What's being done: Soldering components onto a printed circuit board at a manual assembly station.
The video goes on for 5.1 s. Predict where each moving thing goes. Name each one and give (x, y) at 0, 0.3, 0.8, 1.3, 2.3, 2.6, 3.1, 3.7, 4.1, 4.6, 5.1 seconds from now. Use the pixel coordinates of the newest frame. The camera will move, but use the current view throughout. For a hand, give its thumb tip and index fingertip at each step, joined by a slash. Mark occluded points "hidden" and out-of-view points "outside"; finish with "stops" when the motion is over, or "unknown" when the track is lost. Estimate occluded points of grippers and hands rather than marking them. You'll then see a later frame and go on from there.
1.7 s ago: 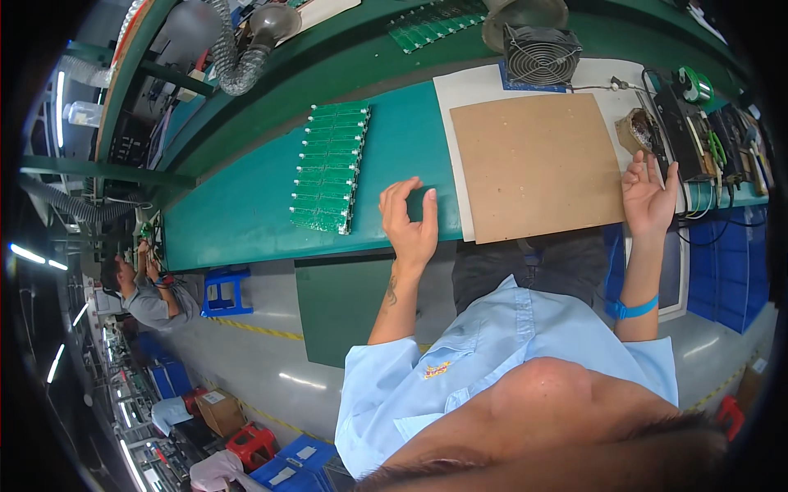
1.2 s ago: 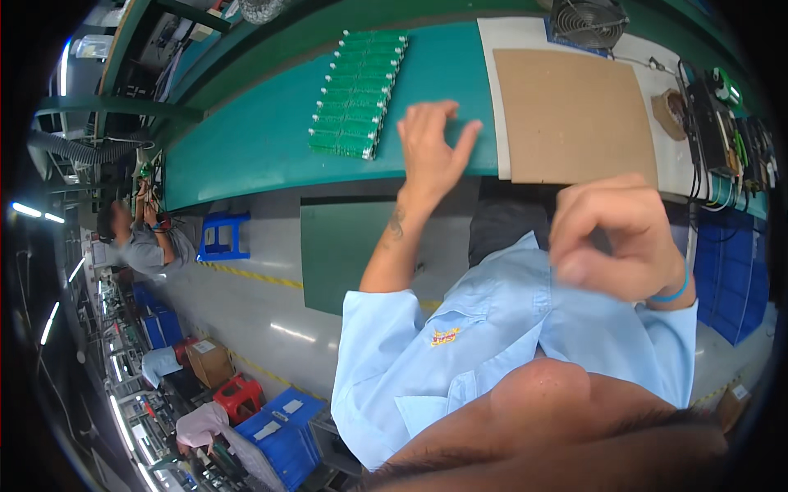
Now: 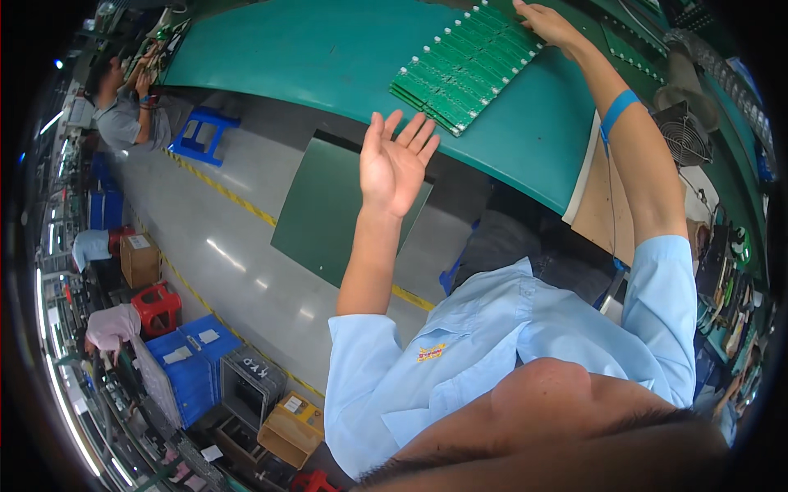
green circuit board panel: (468, 66) (466, 65) (456, 65) (434, 64) stops
stack of green circuit board panels: (468, 70) (465, 69) (454, 69) (432, 67) stops
left hand: (372, 117)/(401, 112) (373, 119)/(400, 115) (363, 118)/(385, 112) (353, 115)/(372, 111) (358, 133)/(366, 123) (479, 130)/(466, 112) (525, 139)/(529, 122) (519, 135)/(521, 118) (511, 129)/(513, 110) (503, 104)/(500, 86) (510, 109)/(507, 89)
right hand: (490, 1)/(492, 8) outside/(495, 5) outside/(485, 10) (458, 6)/(462, 16) (488, 10)/(488, 22) (516, 49)/(517, 56) (580, 162)/(577, 155) (584, 189)/(583, 175) (629, 228)/(630, 215) (660, 239)/(660, 231) (628, 242)/(630, 232)

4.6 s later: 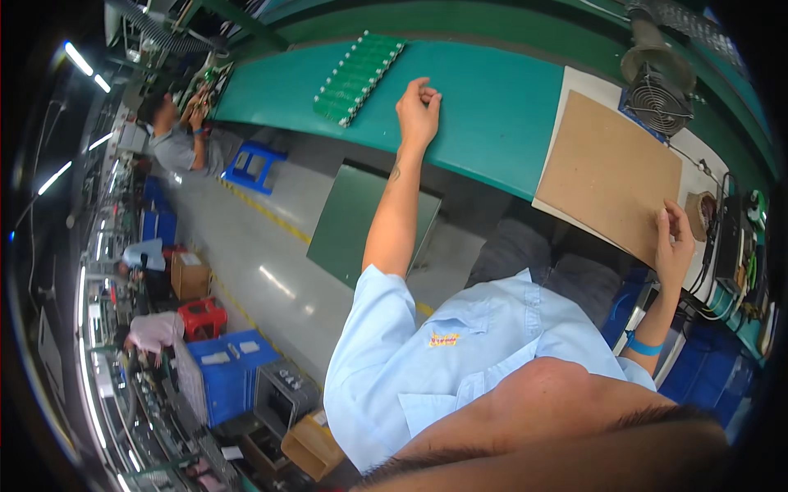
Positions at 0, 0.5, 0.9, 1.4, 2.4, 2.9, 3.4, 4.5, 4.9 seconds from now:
green circuit board panel: (359, 77) (359, 77) (359, 77) (360, 79) (358, 78) (355, 75) (349, 66) (585, 175) (581, 182)
left hand: (436, 101)/(429, 84) (443, 103)/(436, 86) (318, 108)/(315, 109) (317, 108)/(321, 112) (309, 102)/(314, 102) (306, 100)/(312, 99) (304, 100)/(309, 97) (494, 150)/(502, 149) (497, 155)/(524, 145)
right hand: (660, 217)/(660, 207) (599, 219)/(600, 205) (588, 213)/(587, 202) (588, 213)/(587, 201) (587, 213)/(586, 200) (586, 212)/(586, 199) (586, 211)/(585, 199) (660, 188)/(650, 170) (653, 199)/(645, 181)

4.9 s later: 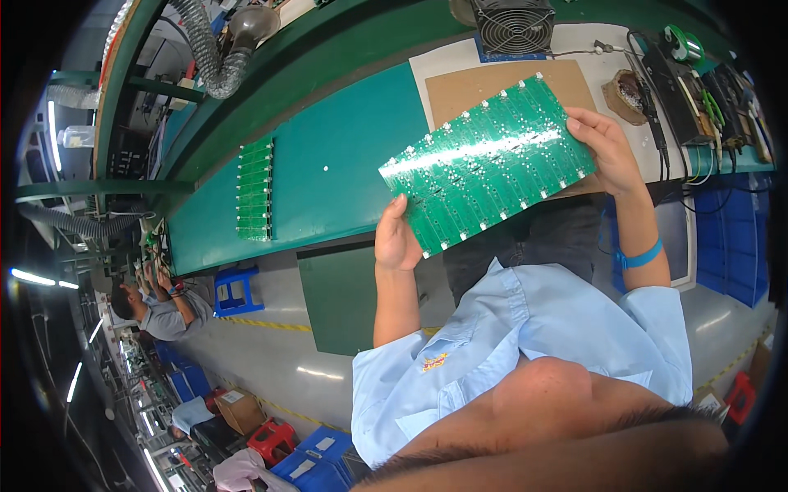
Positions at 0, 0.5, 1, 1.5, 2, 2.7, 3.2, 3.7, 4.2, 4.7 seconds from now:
green circuit board panel: (490, 161) (474, 170) (393, 167) (365, 177) (368, 177) (399, 176) hidden hidden hidden hidden
brown backing board: (511, 105) (511, 105) (506, 133) (522, 129) (537, 140) (469, 146) (438, 183) (453, 171) (476, 161) (486, 155)
left hand: (394, 198)/(413, 169) (383, 208)/(402, 178) (331, 224)/(339, 194) (320, 237)/(321, 209) (324, 236)/(323, 210) (338, 209)/(350, 181) (362, 197)/(399, 168) (386, 200)/(400, 179) (392, 201)/(403, 179) (398, 196)/(409, 171)
right hand: (569, 125)/(551, 113) (562, 132)/(548, 118) (552, 199)/(542, 150) (570, 191)/(558, 156) (578, 193)/(568, 172) (581, 172)/(567, 158) (528, 199)/(511, 194) (522, 203)/(506, 198) (523, 208)/(504, 201) (485, 231)/(471, 180)

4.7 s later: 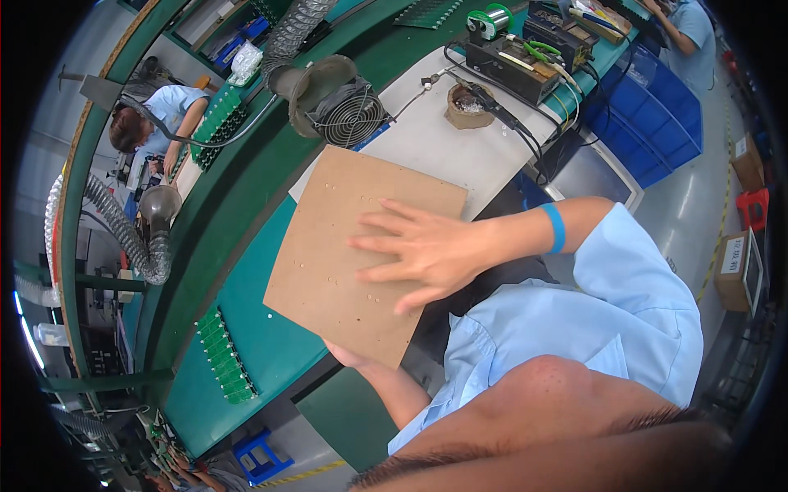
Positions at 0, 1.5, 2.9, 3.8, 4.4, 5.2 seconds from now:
green circuit board panel: hidden hidden (425, 227) (408, 237) (398, 232) (385, 226)
brown backing board: (364, 250) (332, 274) (441, 235) (420, 243) (419, 244) (399, 242)
left hand: (326, 319)/(323, 293) (365, 307)/(370, 264) (427, 258)/(432, 231) (426, 261)/(423, 237) unknown
right hand: (404, 309)/(367, 276) (381, 337)/(330, 280) (487, 306)/(477, 247) (489, 282)/(462, 257) (491, 265)/(473, 256) (435, 313)/(432, 320)

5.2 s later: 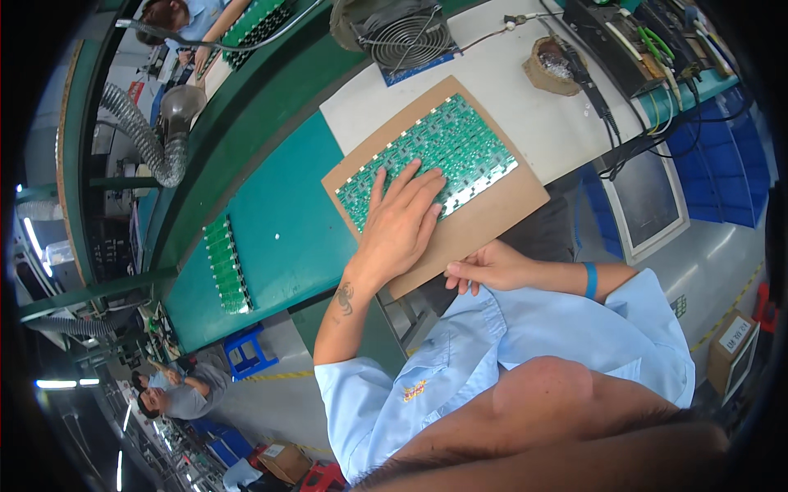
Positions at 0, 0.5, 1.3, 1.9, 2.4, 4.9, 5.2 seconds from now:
green circuit board panel: (425, 170) (426, 148) stops
brown backing board: (435, 184) (432, 163) stops
black soldering iron with solder feeder: (591, 91) (591, 91) (591, 91) (621, 123) (611, 124) (587, 198) (588, 199)
left hand: (434, 208)/(439, 183) (425, 192)/(434, 167) (438, 191)/(440, 165) (498, 168)/(495, 139) (497, 167)/(498, 144) unknown
right hand: (452, 271)/(446, 275) (431, 250)/(427, 259) (588, 117)/(564, 101) (617, 136)/(617, 105) (611, 140)/(616, 112) (574, 216)/(561, 184) (577, 220)/(564, 187)

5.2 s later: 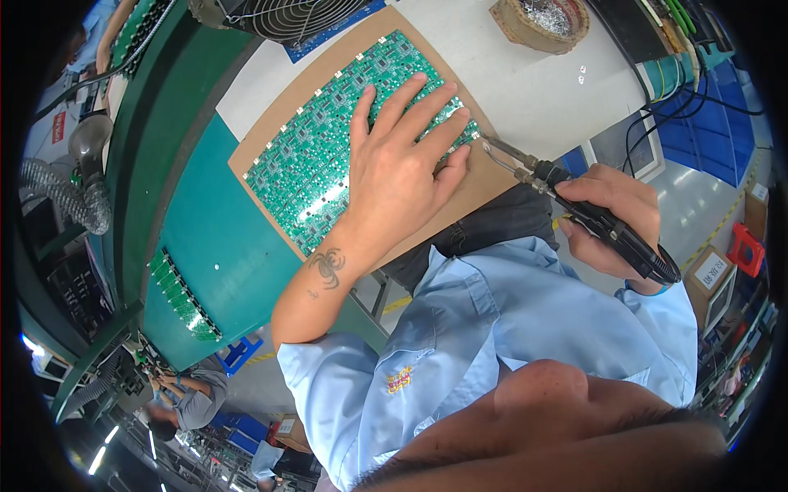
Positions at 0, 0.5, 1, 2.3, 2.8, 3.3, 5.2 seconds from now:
black soldering iron with solder feeder: (591, 216) (619, 107) (588, 224) (561, 228) (560, 227) (562, 232) (575, 221)
right hand: (568, 222)/(558, 190) (594, 122)/(613, 74) (575, 238)/(568, 204) (541, 237)/(533, 207) (542, 232)/(528, 201) (541, 240)/(533, 207) (551, 232)/(546, 199)

